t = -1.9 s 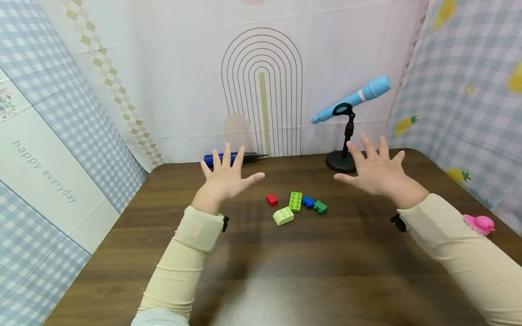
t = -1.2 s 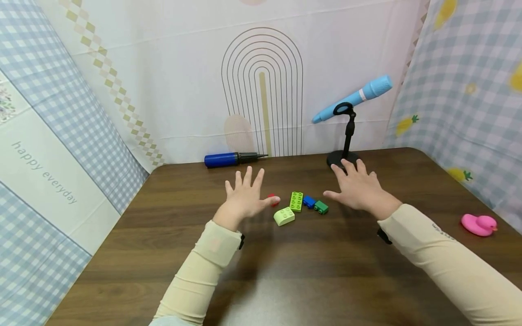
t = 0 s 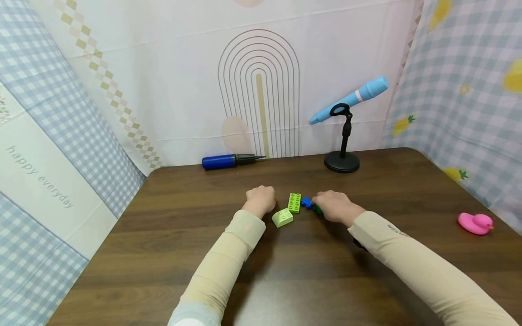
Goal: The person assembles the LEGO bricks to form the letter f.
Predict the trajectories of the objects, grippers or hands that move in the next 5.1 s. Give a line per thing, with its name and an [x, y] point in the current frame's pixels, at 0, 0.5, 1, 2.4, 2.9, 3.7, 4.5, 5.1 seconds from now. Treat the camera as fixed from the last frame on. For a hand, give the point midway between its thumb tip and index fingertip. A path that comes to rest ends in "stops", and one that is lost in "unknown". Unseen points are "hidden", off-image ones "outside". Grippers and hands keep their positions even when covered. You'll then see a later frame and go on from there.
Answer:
small red brick: [272, 203] [271, 209] [269, 215] [289, 231] stops
dark green brick: [316, 209] [318, 213] [322, 213] [289, 219] stops
small blue brick: [307, 203] [307, 203] [307, 203] hidden hidden [307, 202] [317, 207] [322, 211]
left hand: [274, 201] [272, 204] [268, 215] [288, 227] stops
right hand: [320, 208] [322, 213] [324, 216] [290, 220] [290, 221] [310, 199] [320, 208] [299, 198]

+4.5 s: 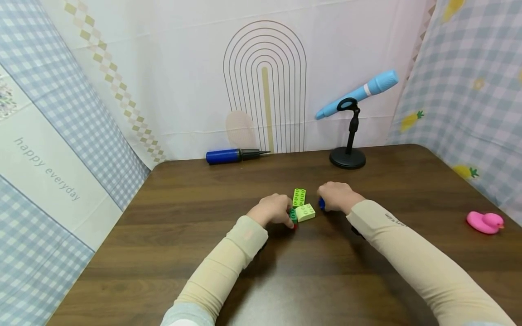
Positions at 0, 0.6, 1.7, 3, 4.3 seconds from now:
flat lime green brick: [299, 197] [299, 200] [307, 195] [296, 213] [296, 211]
right hand: [325, 205] [304, 195] [312, 197] [300, 213] [301, 215]

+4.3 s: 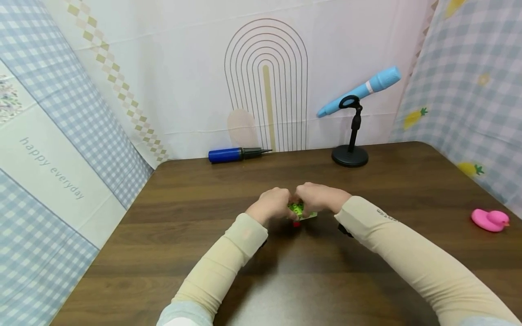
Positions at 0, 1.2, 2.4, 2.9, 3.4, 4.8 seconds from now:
small blue brick: hidden [331, 203] [312, 192] [301, 196] [296, 201] [296, 205]
flat lime green brick: [297, 209] [303, 209] [304, 210] [304, 211] stops
right hand: [303, 213] [335, 204] [313, 194] [302, 199] [297, 204] [299, 208]

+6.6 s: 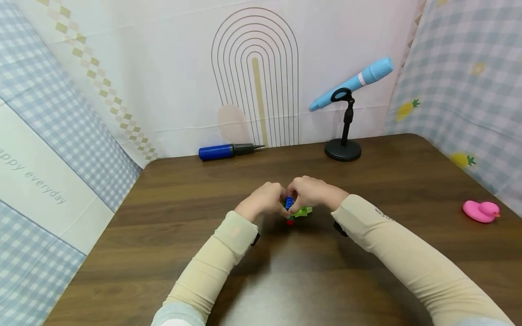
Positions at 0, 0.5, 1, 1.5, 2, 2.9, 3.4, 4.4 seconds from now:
pale green curved brick: [308, 210] [308, 210] [310, 210] [322, 214] [325, 213] [303, 195] [297, 197] [296, 200]
right hand: [291, 208] [293, 207] [307, 205] [317, 209] [322, 211] [303, 196] [297, 198] [294, 201]

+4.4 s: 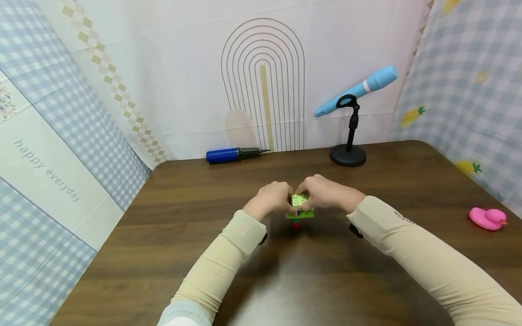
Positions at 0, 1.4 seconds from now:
small blue brick: [297, 212] [299, 199]
flat lime green brick: [301, 215] [304, 204]
right hand: [299, 203] [315, 205]

